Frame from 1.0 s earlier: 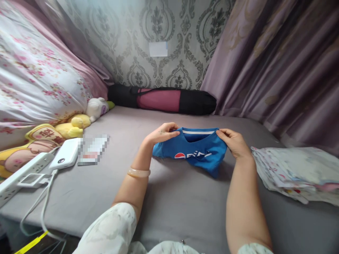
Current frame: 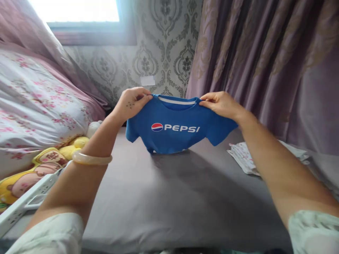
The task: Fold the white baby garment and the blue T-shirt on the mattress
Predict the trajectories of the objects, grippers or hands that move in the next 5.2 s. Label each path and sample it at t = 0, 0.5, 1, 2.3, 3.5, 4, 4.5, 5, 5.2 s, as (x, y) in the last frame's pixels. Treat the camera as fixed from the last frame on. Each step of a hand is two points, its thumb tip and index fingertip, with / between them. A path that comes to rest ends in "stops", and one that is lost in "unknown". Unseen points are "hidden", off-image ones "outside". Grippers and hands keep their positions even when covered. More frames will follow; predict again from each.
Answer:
blue Pepsi T-shirt: (174, 132) (172, 143) (171, 121) (179, 122) (175, 180) (173, 174) (172, 172) stops
left hand: (151, 97)/(151, 98) (152, 96)/(150, 99) (151, 92)/(151, 94) (153, 84)/(155, 85) (159, 135)/(159, 137) stops
right hand: (199, 103)/(198, 102) (194, 101)/(195, 102) (192, 91)/(192, 93) (204, 83)/(200, 85) (187, 135)/(187, 137) (183, 135)/(184, 137) (182, 135)/(182, 137) (179, 135)/(180, 135) (179, 135)/(179, 135)

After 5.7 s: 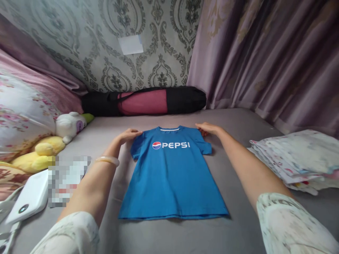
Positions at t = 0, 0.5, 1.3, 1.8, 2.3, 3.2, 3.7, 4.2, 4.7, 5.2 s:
blue Pepsi T-shirt: (172, 171) (172, 170) (172, 170) (174, 168) (173, 168) (174, 170) (174, 167) (172, 171) (169, 184) (170, 177)
left hand: (144, 133)/(140, 137) (145, 133)/(139, 132) (135, 138)/(130, 139) (132, 136)/(134, 136) (132, 138)/(131, 138) (162, 135)/(160, 130) (164, 141)/(159, 133) (173, 204)/(173, 180) outside/(170, 229) (129, 222)/(125, 198)
right hand: (193, 125)/(197, 133) (197, 130)/(199, 129) (206, 129)/(205, 133) (207, 132)/(207, 132) (209, 134)/(209, 135) (175, 134)/(178, 128) (176, 138)/(179, 129) (182, 190)/(176, 172) (205, 249)/(188, 221) (225, 221)/(215, 203)

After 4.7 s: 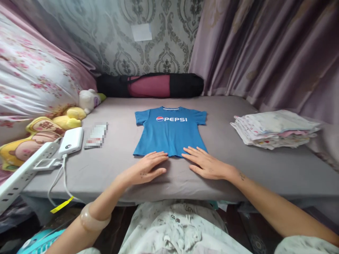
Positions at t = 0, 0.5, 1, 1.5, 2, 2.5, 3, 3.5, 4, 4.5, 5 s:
left hand: (164, 169)/(170, 157) (142, 156)/(138, 147) (139, 148)/(139, 145) (138, 151)/(140, 144) (133, 152)/(137, 144) (134, 154)/(140, 153) (139, 151)/(138, 154) (169, 125)/(166, 120) (156, 139)/(156, 130) (152, 146)/(153, 137) (169, 141)/(168, 134)
right hand: (191, 167)/(182, 156) (206, 157)/(201, 149) (205, 151)/(203, 152) (209, 152)/(206, 153) (211, 151)/(205, 147) (211, 153)/(206, 157) (210, 155)/(207, 157) (179, 119)/(182, 116) (183, 140)/(183, 131) (188, 153)/(184, 144) (170, 139)/(170, 131)

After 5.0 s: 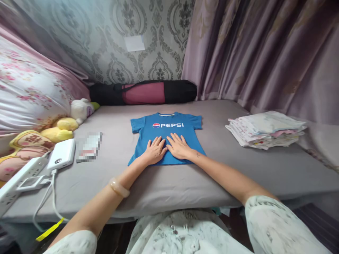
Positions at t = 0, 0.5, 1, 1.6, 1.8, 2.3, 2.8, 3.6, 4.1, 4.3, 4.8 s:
left hand: (166, 148)/(165, 141) (165, 152)/(166, 145) (191, 128)/(194, 127) (206, 123)/(200, 121) (202, 121)/(201, 120) (194, 111)/(193, 112) (178, 110)/(177, 112) (176, 121)/(173, 113) (178, 125)/(177, 119) (176, 125)/(177, 117) (175, 125)/(177, 116)
right hand: (167, 145)/(167, 137) (175, 157)/(169, 151) (198, 137)/(197, 139) (196, 144)/(198, 150) (197, 147)/(199, 151) (196, 148)/(196, 149) (190, 151)/(186, 147) (191, 156)/(184, 157) (193, 140)/(188, 139) (185, 146)/(183, 137) (181, 130)/(184, 125)

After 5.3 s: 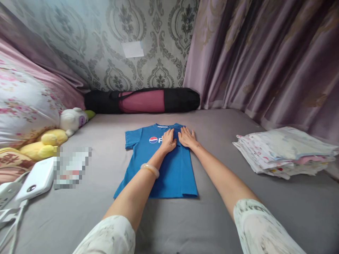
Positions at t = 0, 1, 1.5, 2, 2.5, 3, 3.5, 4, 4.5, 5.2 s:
left hand: (175, 140)/(174, 129) (166, 137)/(168, 128) (166, 137)/(168, 129) (169, 137)/(173, 132) (168, 135)/(171, 130) (166, 129)/(165, 125) (175, 129)/(171, 128) (176, 130)/(179, 127) (182, 134)/(185, 134) (178, 141)/(179, 135)
right hand: (179, 132)/(181, 128) (172, 133)/(174, 127) (172, 130)/(171, 126) (173, 154)/(175, 144) (165, 175)/(165, 159) (158, 192)/(156, 171) (182, 148)/(181, 141) (182, 149)/(181, 142) (182, 149)/(181, 141) (177, 133)/(179, 130)

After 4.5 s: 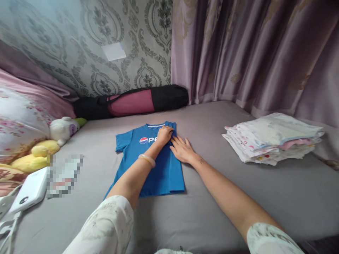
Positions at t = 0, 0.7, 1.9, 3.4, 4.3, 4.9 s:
blue Pepsi T-shirt: (155, 157) (154, 158) (154, 157) (149, 157) (148, 161) (149, 157)
left hand: (172, 131)/(175, 131) (167, 139)/(169, 133) (144, 155)/(143, 148) (137, 161)/(133, 156) (125, 163)/(122, 168) (123, 170)/(114, 175)
right hand: (171, 147)/(170, 139) (166, 131)/(168, 128) (161, 131)/(166, 126) (161, 159)/(166, 147) (129, 147)/(130, 152) (114, 144)/(117, 139)

